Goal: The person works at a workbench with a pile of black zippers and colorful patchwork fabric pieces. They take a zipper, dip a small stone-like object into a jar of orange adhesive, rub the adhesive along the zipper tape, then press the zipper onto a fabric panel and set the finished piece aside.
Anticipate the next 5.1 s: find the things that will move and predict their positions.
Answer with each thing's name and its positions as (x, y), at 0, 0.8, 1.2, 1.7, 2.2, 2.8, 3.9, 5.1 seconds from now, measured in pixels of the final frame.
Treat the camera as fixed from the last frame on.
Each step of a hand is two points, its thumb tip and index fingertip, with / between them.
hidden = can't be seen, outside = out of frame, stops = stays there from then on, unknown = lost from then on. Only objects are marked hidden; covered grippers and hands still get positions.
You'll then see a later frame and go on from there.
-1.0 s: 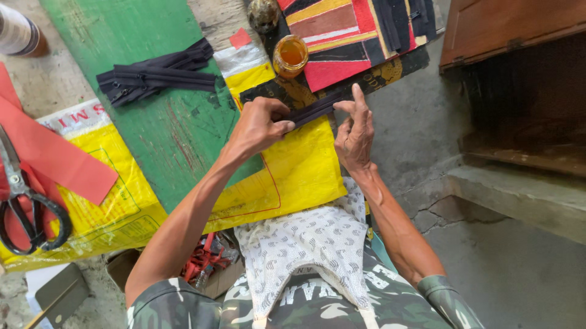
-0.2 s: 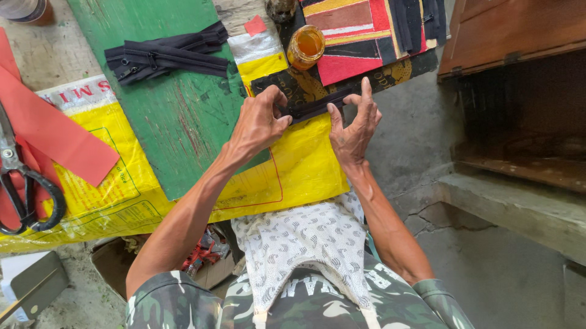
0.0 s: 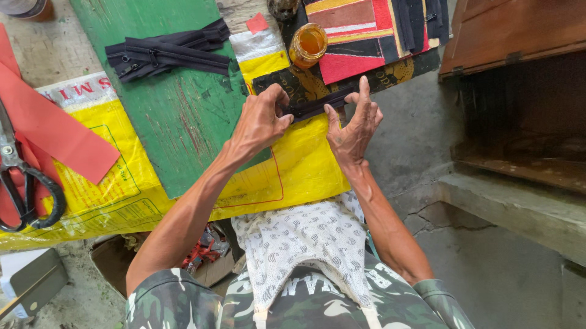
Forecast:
black zipper: (320, 105) (315, 107) (311, 110) (314, 106) (313, 107) (308, 108) (311, 110) (318, 106)
left hand: (289, 117)/(283, 103) (288, 121)/(271, 103) (284, 110)/(273, 89) (284, 115)/(300, 105) (281, 116)/(298, 106) (284, 118)/(289, 101) (279, 118)/(298, 109) (281, 116)/(300, 108)
right hand: (322, 108)/(366, 78) (295, 122)/(340, 76) (287, 126)/(327, 77) (311, 114)/(364, 77) (353, 80)/(360, 52) (299, 118)/(313, 75) (328, 122)/(325, 94) (349, 48)/(321, 42)

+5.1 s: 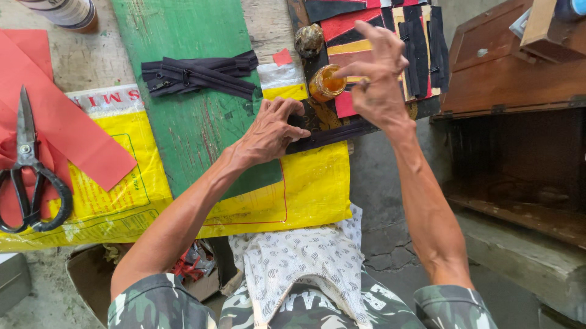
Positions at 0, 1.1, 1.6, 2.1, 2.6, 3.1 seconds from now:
right hand: (360, 90)/(336, 82) (342, 177)/(361, 138) (341, 173)/(358, 135) (334, 178)/(336, 141) (324, 180)/(316, 147) (318, 182)/(310, 149)

